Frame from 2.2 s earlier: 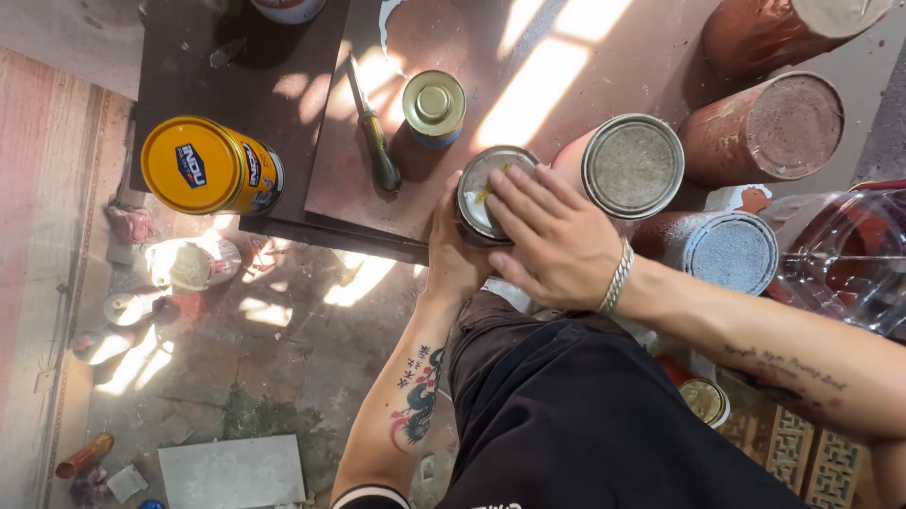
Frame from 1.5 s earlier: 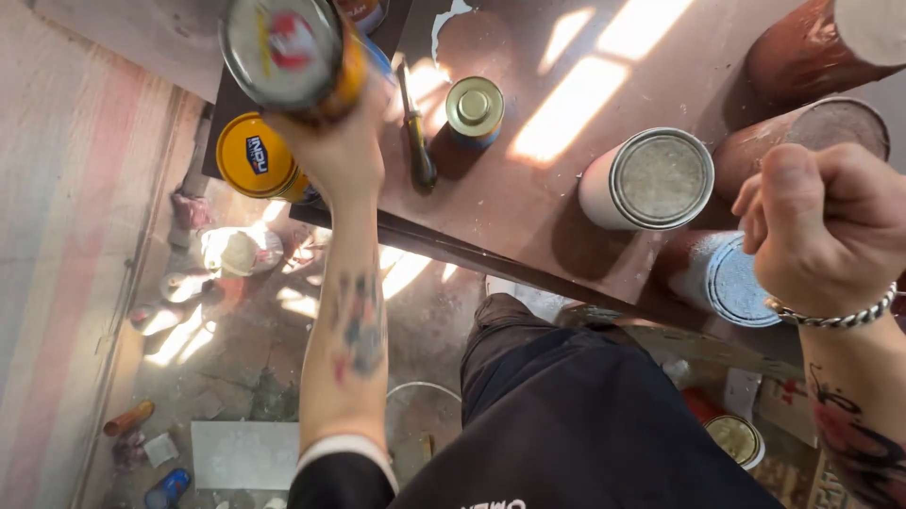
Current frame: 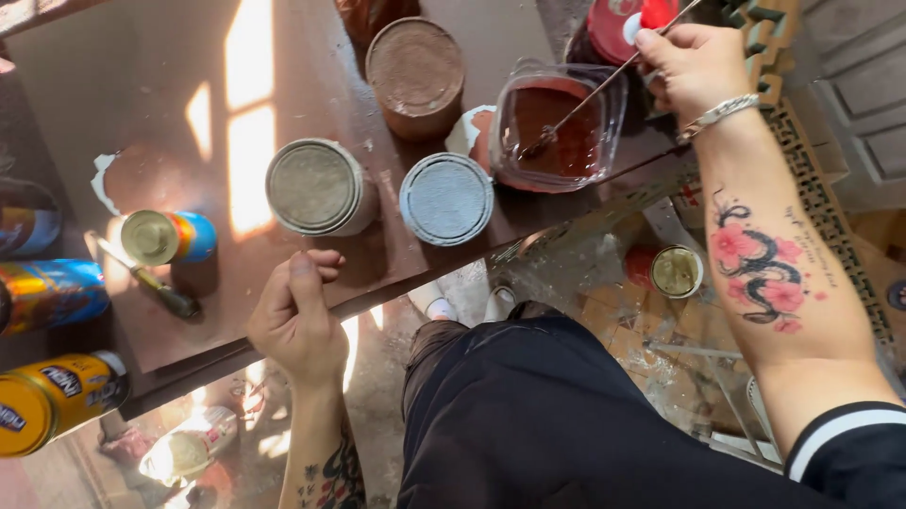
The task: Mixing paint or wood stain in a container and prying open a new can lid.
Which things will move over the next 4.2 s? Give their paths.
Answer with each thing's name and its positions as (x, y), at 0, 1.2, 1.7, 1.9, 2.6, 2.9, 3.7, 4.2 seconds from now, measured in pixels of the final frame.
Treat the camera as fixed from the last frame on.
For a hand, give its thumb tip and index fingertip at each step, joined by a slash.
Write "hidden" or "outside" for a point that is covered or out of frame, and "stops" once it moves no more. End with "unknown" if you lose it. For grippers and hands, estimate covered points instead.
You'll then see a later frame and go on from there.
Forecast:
long metal stirring rod: (609, 79) hidden hidden hidden (660, 85) (664, 92) (601, 54) (583, 76)

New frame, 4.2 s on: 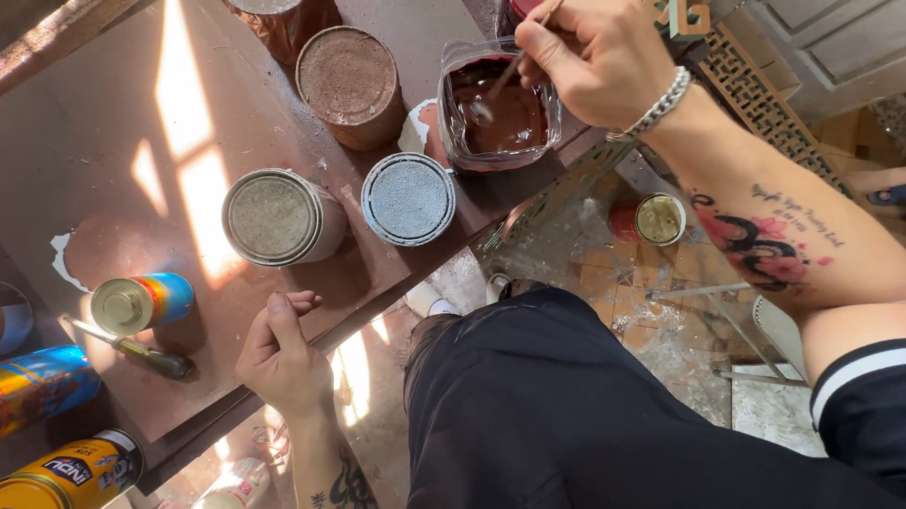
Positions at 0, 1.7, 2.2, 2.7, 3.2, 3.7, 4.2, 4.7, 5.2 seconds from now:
long metal stirring rod: (515, 62) hidden (507, 94) (558, 62) (550, 50) (521, 60) (525, 54) (536, 44) (531, 92)
left hand: (275, 301)/(308, 303) (211, 324)/(163, 318) (252, 319)/(239, 302) (261, 309)/(259, 293) (274, 299)/(285, 294) (275, 297)/(301, 312) (274, 296)/(300, 306) (274, 294)/(302, 306) (283, 298)/(308, 308)

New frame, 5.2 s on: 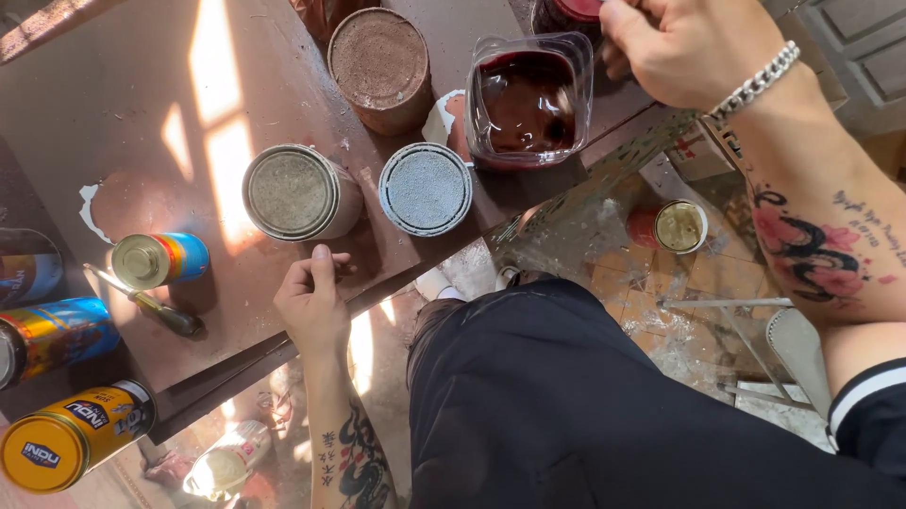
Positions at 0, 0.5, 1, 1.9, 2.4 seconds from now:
long metal stirring rod: (595, 59) (569, 50) (555, 69) (587, 74) (600, 53)
right hand: (605, 14)/(600, 43) (588, 22)/(580, 32) (583, 33)/(571, 52) (602, 21)/(593, 54) (608, 0)/(595, 21)

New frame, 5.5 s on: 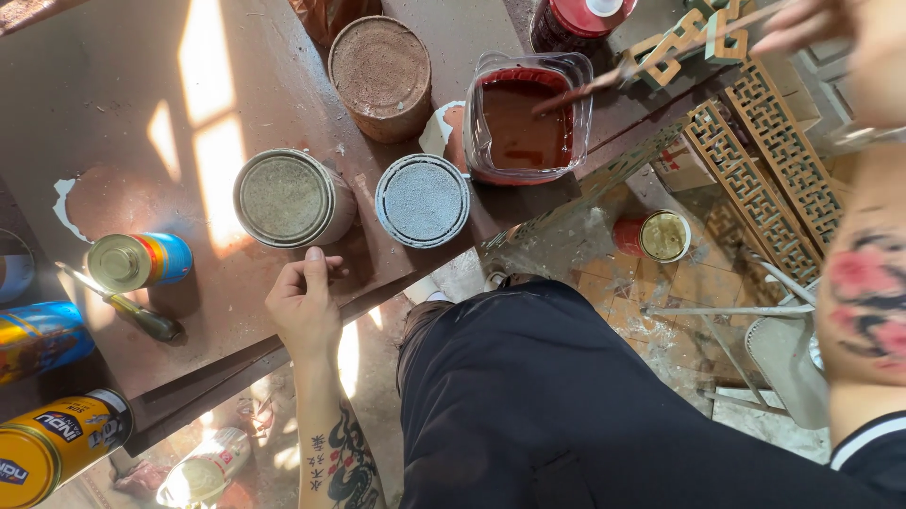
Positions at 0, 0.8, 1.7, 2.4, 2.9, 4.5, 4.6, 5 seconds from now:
long metal stirring rod: hidden (669, 98) (677, 94) (688, 101) (688, 111) hidden hidden outside
left hand: (313, 250)/(332, 268) (317, 260)/(337, 273) (320, 263)/(340, 276) (319, 263)/(339, 276) (318, 263)/(338, 275) (336, 332)/(357, 339) (342, 367)/(361, 366) (370, 368)/(383, 369)

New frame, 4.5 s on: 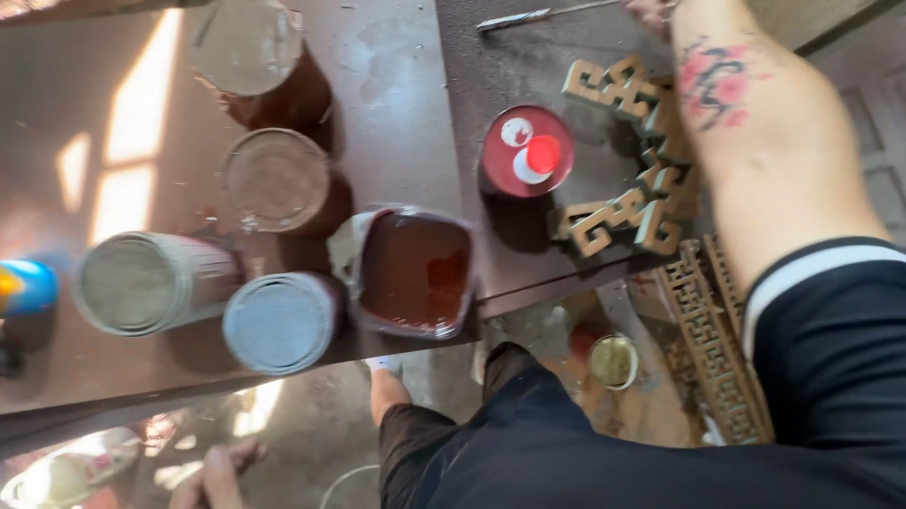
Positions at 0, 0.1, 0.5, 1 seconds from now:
long metal stirring rod: hidden hidden (514, 50) (478, 17)
left hand: (219, 459)/(243, 465) (237, 474)/(259, 474) (269, 475)/(284, 476) (318, 407)/(331, 402)

